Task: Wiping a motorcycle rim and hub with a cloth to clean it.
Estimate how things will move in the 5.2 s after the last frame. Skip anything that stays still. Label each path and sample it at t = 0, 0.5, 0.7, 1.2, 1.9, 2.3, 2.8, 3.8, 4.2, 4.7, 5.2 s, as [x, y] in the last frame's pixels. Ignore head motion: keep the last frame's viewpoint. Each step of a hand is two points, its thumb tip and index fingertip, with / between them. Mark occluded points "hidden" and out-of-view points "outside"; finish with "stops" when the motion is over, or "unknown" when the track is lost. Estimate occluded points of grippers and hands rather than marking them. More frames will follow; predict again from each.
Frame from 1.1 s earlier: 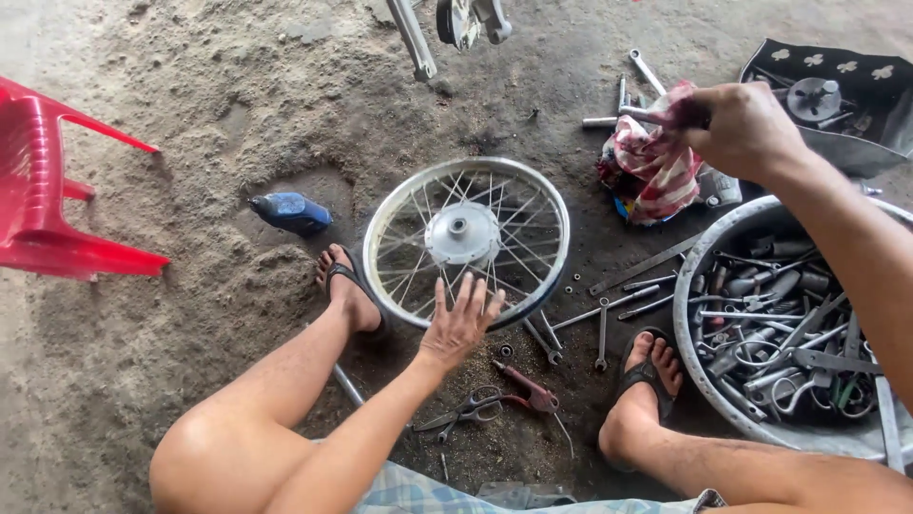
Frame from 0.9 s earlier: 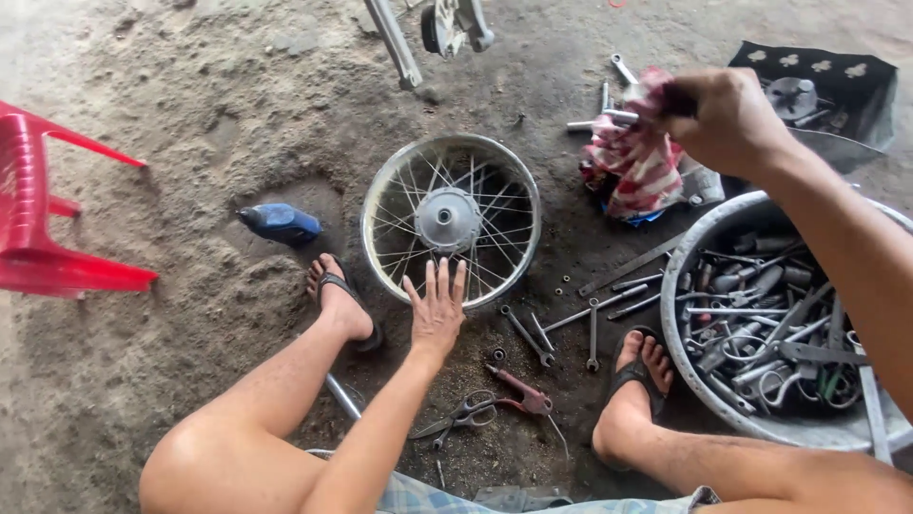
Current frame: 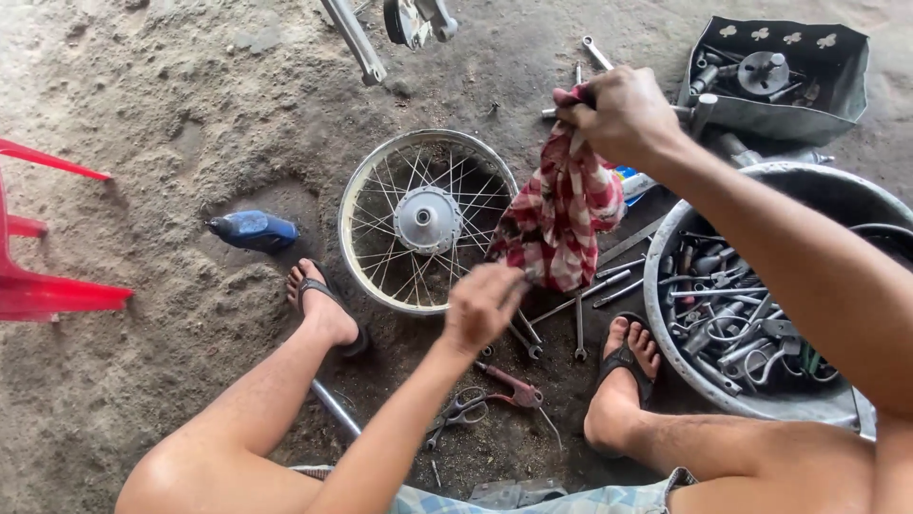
red and white checkered cloth: [565, 203] [565, 159] [585, 153] [543, 257] [554, 241] [500, 291] [518, 280] [543, 283] [526, 276] [554, 288] [532, 262]
left hand: [526, 282]/[524, 273] [567, 254]/[527, 229] [527, 257]/[524, 254] [502, 257]/[506, 250] [402, 242]/[462, 200] [382, 233]/[400, 197] [395, 239]/[451, 179] [518, 274]/[508, 275] [499, 233]/[507, 215] [553, 306]/[531, 265] [526, 222]/[520, 211]
right hand: [560, 109]/[566, 118] [582, 45]/[604, 94] [647, 8]/[651, 57] [529, 257]/[526, 251] [482, 278]/[490, 277] [468, 296]/[471, 298] [519, 229]/[530, 233] [544, 215]/[557, 204] [524, 233]/[522, 232] [563, 256]/[560, 242] [529, 232]/[522, 198]

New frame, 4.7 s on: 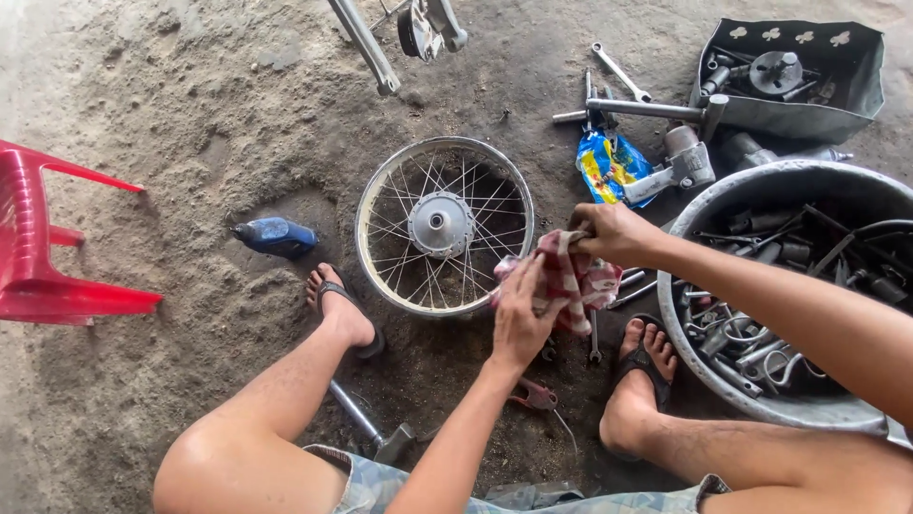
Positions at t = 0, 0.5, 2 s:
red and white checkered cloth: [565, 280] [543, 256] [561, 200]
left hand: [565, 297]/[542, 258] [537, 216]/[531, 206] [449, 240]/[416, 194]
right hand: [574, 249]/[571, 235] [540, 225]/[532, 192] [520, 227]/[521, 221]

